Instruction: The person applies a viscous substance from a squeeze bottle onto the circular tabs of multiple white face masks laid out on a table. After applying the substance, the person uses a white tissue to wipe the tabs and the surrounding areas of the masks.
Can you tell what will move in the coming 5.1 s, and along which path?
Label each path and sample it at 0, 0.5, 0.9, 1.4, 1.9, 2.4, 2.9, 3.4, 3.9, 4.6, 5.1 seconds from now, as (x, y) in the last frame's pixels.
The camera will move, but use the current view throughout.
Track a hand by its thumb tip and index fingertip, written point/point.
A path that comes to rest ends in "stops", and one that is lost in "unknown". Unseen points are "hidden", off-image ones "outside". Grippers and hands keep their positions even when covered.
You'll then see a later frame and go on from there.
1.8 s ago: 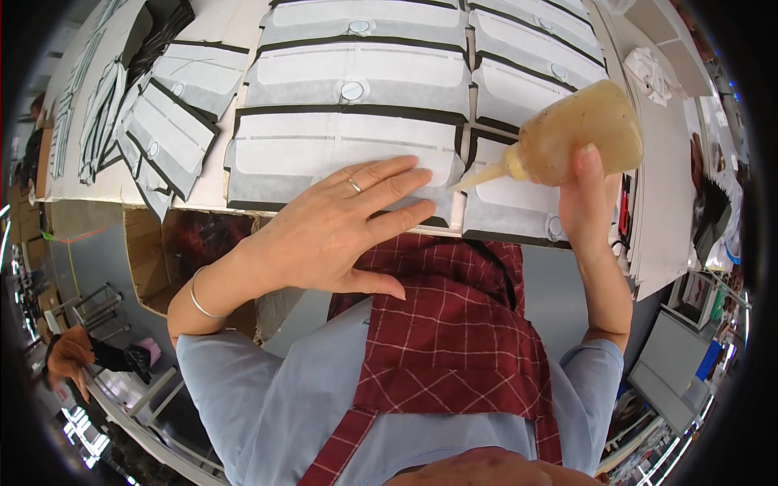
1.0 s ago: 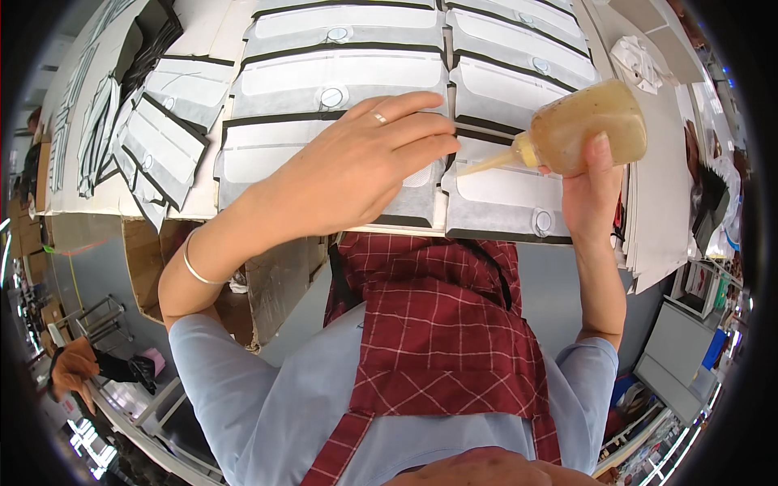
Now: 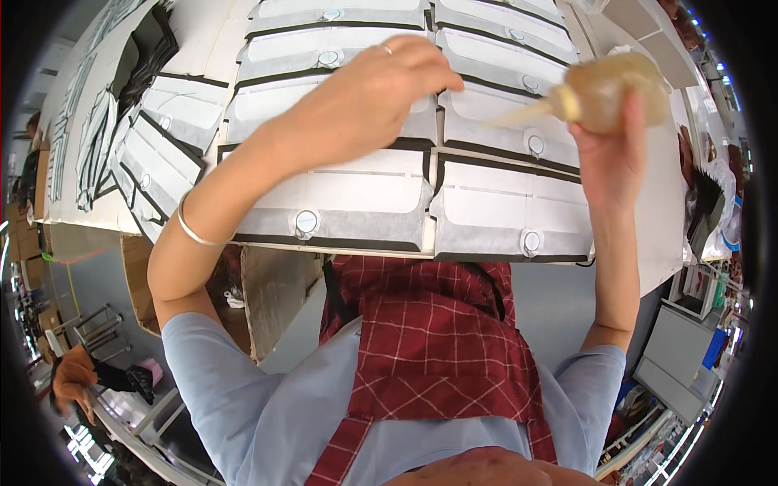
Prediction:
amber glue squeeze bottle: (610, 94) (552, 61) (551, 75) (566, 20) (536, 12) (548, 20) outside outside outside outside outside
left hand: (397, 91)/(450, 88) (409, 69)/(450, 78) (410, 71)/(450, 79) (391, 16)/(439, 14) (403, 20)/(441, 25) (400, 20)/(439, 26) outside outside outside outside outside
right hand: (634, 100)/(595, 69) (559, 51)/(536, 45) (562, 67)/(534, 58) (583, 13)/(561, 5) outside (570, 7)/(535, 4) outside outside outside outside outside

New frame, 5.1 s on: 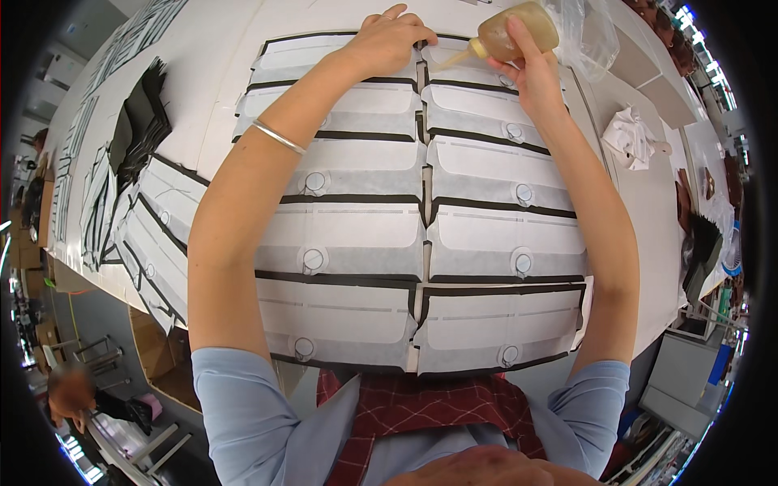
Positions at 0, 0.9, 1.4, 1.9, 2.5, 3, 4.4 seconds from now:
amber glue squeeze bottle: (515, 32) (495, 77) (310, 205) (280, 225) (286, 241) (308, 120) (301, 161)
left hand: (385, 42)/(426, 42) (215, 195)/(214, 148) (248, 238)/(228, 172) (275, 226)/(267, 158) (277, 227)/(261, 152) (264, 152)/(238, 98) (234, 210)/(232, 205)
right hand: (513, 22)/(505, 22) (516, 84)/(484, 60) (301, 220)/(301, 178) (265, 249)/(277, 195) (282, 250)/(277, 215) (291, 122)/(297, 105) (302, 126)/(282, 134)

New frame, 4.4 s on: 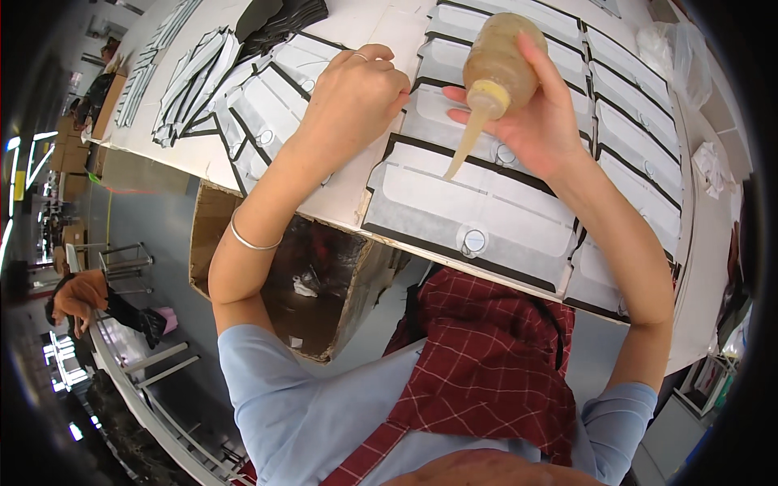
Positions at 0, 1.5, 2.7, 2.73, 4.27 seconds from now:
amber glue squeeze bottle: (502, 66) (492, 76) (519, 11) (517, 12) outside
left hand: (398, 95)/(397, 90) (394, 92)/(392, 87) (391, 42)/(452, 16) (391, 43)/(452, 16) (422, 8)/outside
right hand: (528, 34)/(480, 41) (512, 46)/(466, 55) outside/(502, 4) (512, 1)/(501, 6) outside

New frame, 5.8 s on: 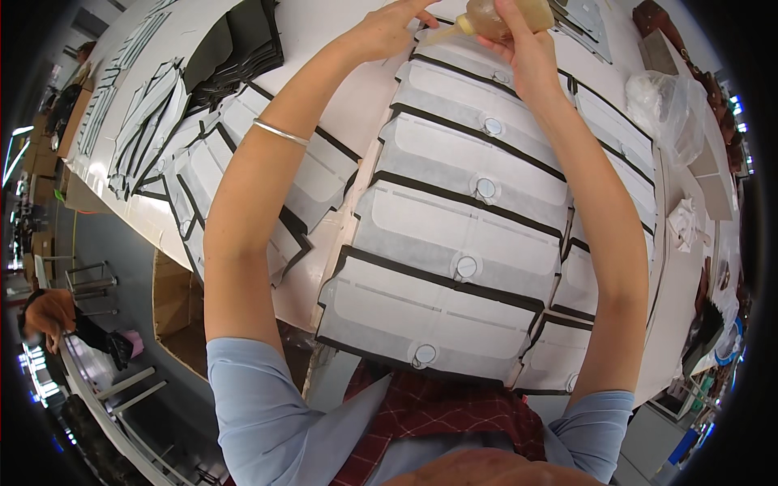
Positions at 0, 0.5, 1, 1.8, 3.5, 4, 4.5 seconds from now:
amber glue squeeze bottle: (506, 16) (541, 28) (720, 317) (649, 321) hidden (681, 283) (669, 263)
left hand: (399, 37)/outside (388, 36)/(435, 1) (454, 39)/(496, 8) (543, 361)/(579, 329) (553, 311)/(597, 262) (555, 312)/(591, 259) (575, 318)/(602, 273)
right hand: outside/(492, 2) (565, 11)/(529, 14) (725, 335)/(724, 302) (651, 328)/(649, 303) (701, 399)/(711, 380) (688, 293)/(687, 267) (677, 266)/(666, 243)

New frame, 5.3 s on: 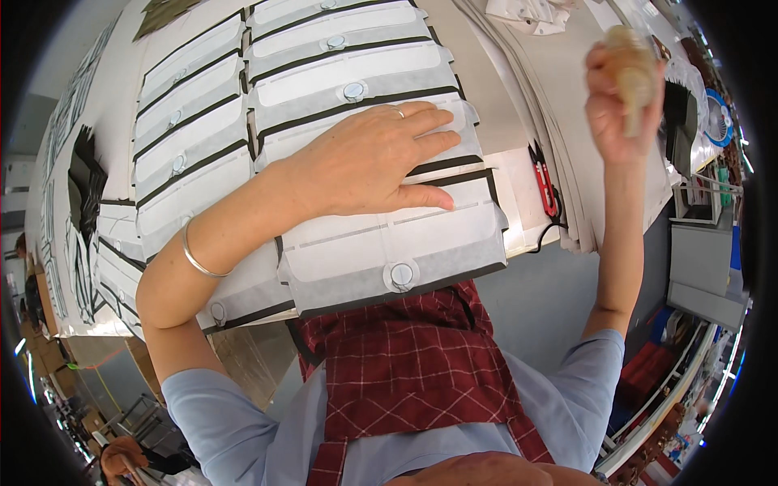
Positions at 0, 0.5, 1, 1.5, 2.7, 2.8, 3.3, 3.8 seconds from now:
amber glue squeeze bottle: (630, 70) (538, 5) (527, 11) (530, 11) outside outside outside outside
left hand: (440, 205)/(448, 137) (433, 129)/(428, 79) (431, 138)/(427, 79) (433, 152)/(440, 87) (415, 75)/(408, 40) (415, 75)/(408, 39) unknown
right hand: (650, 64)/(602, 35) (547, 0)/outside (534, 6)/(515, 8) (538, 8)/(517, 9) outside outside outside outside

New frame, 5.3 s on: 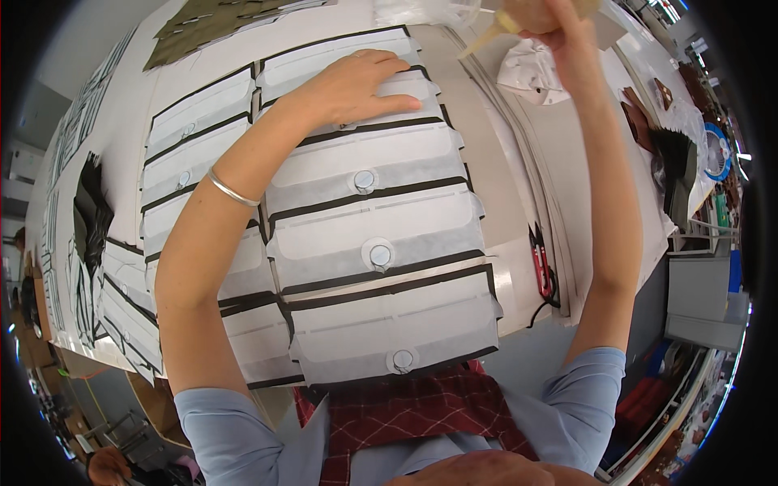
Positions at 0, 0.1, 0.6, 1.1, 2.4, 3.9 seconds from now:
amber glue squeeze bottle: (545, 12) (614, 29) (607, 159) (608, 143) stops
bunch of white tissue pieces: hidden hidden hidden hidden (495, 91) (247, 308)
left hand: (416, 106)/(402, 66) (418, 104)/(407, 65) (404, 120)/(404, 71) (317, 334)/(312, 245) (318, 266)/(324, 194) (254, 308)/(274, 289)
right hand: outside (583, 7)/outside (610, 149)/(606, 139) (488, 141)/(492, 112) (496, 104)/(508, 92) (264, 302)/(272, 288)

